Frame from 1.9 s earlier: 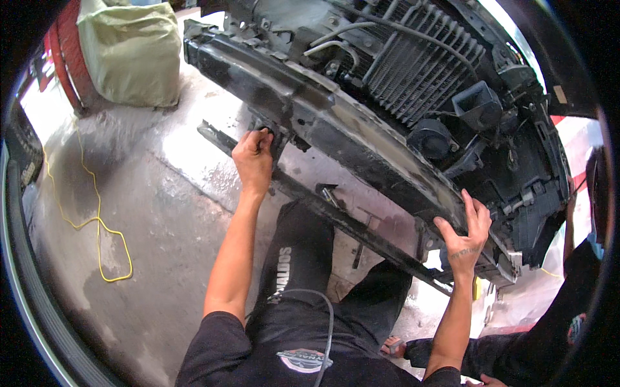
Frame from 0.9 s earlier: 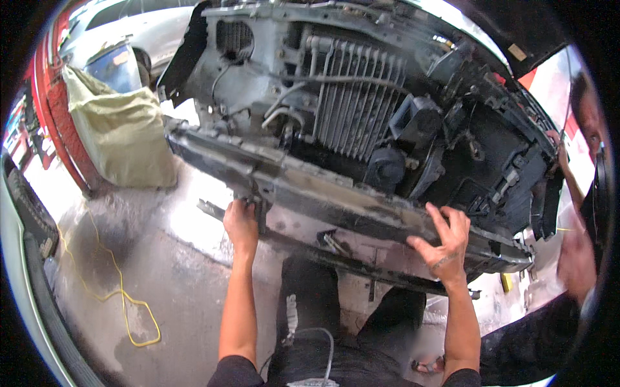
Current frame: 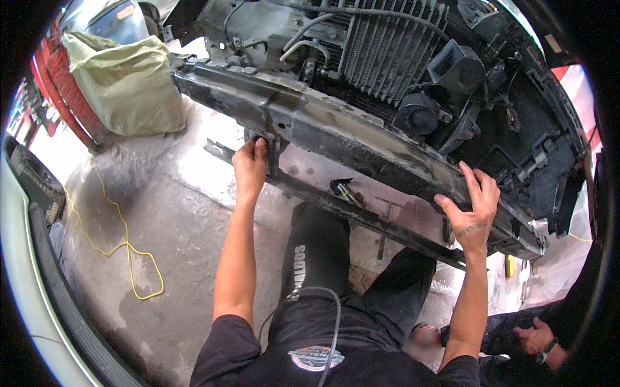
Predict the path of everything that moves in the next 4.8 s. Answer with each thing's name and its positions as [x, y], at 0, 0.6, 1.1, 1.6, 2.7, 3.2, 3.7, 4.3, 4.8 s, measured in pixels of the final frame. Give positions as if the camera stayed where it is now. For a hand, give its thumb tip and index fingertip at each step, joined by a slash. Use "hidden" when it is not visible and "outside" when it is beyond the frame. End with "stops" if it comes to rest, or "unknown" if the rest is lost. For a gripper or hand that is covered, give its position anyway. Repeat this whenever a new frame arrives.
left hand: [263, 140]/[259, 150] [264, 140]/[257, 143] [263, 146]/[261, 151] [261, 136]/[265, 153] [235, 146]/[229, 143] [358, 164]/[396, 122] [374, 179]/[402, 132] [365, 169]/[385, 127] [350, 149]/[361, 119]
right hand: [442, 199]/[464, 165] [443, 199]/[464, 165] [443, 199]/[465, 166] [442, 200]/[465, 165] [432, 203]/[458, 168] [444, 195]/[469, 168] [450, 200]/[468, 180] [373, 261]/[368, 251] [343, 233]/[338, 226]

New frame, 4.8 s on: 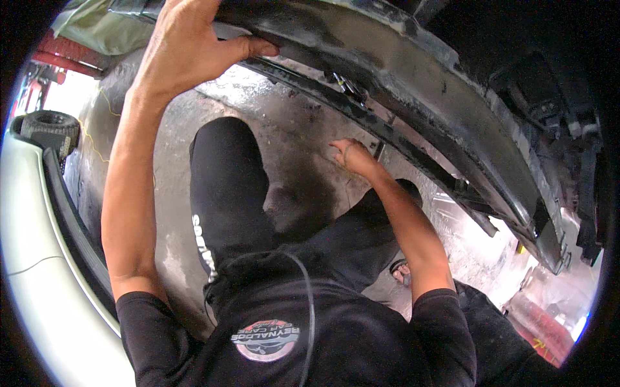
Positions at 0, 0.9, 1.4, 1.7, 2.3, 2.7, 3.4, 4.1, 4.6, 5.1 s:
small dark bolt: hidden hidden hidden hidden [456, 295] [443, 307] [474, 268] stops
left hand: [270, 40]/outside [188, 60]/outside [173, 132]/[94, 28] [153, 126]/[71, 35] [169, 135]/[80, 27] [161, 128]/[73, 28] unknown
right hand: [335, 157]/[331, 145] [309, 118]/[314, 114] [343, 203]/[340, 202] [396, 250]/[393, 241] [453, 302]/[456, 292] [438, 315]/[443, 305] [466, 276]/[466, 269] [467, 277]/[470, 273] [466, 274]/[467, 271] [471, 281]/[470, 277]

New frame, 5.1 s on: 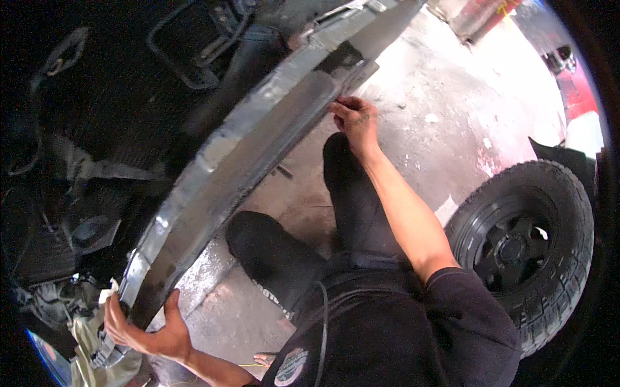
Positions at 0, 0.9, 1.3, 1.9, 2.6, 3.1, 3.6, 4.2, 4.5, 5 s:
left hand: [173, 289]/[111, 295] [160, 295]/[108, 298] [155, 293]/[107, 295] [157, 291]/[108, 294] [164, 288]/[109, 295] [167, 289]/[114, 294] [173, 286]/[115, 291] [163, 289]/[111, 291] stops
right hand: [332, 104]/[332, 103] [320, 106]/[320, 105] [321, 104]/[322, 106] [321, 98]/[320, 109] [321, 98]/[322, 111] [320, 94]/[319, 104] [329, 90]/[328, 99] [324, 95]/[319, 107] stops

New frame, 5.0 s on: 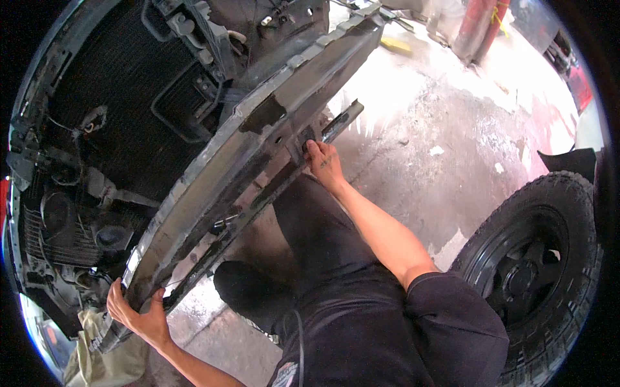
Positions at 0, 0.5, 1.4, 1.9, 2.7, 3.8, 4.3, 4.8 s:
left hand: [160, 288]/[115, 281] [159, 291]/[117, 282] [164, 290]/[119, 280] [164, 289]/[117, 279] [160, 288]/[116, 279] [158, 286]/[112, 287] [168, 292]/[144, 286] [158, 284]/[148, 278]
right hand: [306, 144]/[307, 156] [306, 145]/[306, 155] [306, 145]/[309, 149] [305, 143]/[309, 152] [306, 142]/[307, 155] [268, 234]/[253, 221] [175, 291]/[160, 271] [173, 287]/[150, 269]

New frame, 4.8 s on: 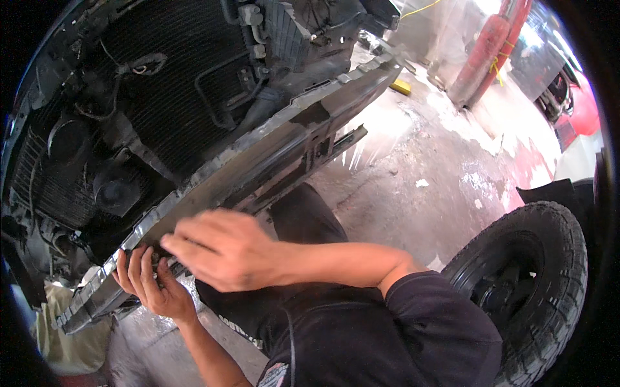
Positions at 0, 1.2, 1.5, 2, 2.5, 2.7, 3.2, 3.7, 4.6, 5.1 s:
small dark bolt: hidden [145, 310] [141, 298] [138, 293] [139, 292] [136, 290] [137, 290] hidden hidden hidden
left hand: [158, 258]/[149, 250] [145, 314]/[143, 311] [140, 306]/[139, 303] [137, 298]/[138, 297] [138, 296]/[140, 295] [136, 294]/[139, 293] [138, 292]/[141, 290] [137, 292]/[143, 290] stops
right hand: [188, 259]/[169, 232] [214, 205]/[193, 148] [211, 204]/[187, 149] [208, 207]/[182, 153] [212, 205]/[183, 155] [213, 203]/[182, 154] [214, 203]/[180, 158] [220, 203]/[182, 169] [219, 205]/[180, 176] [211, 207]/[176, 170]

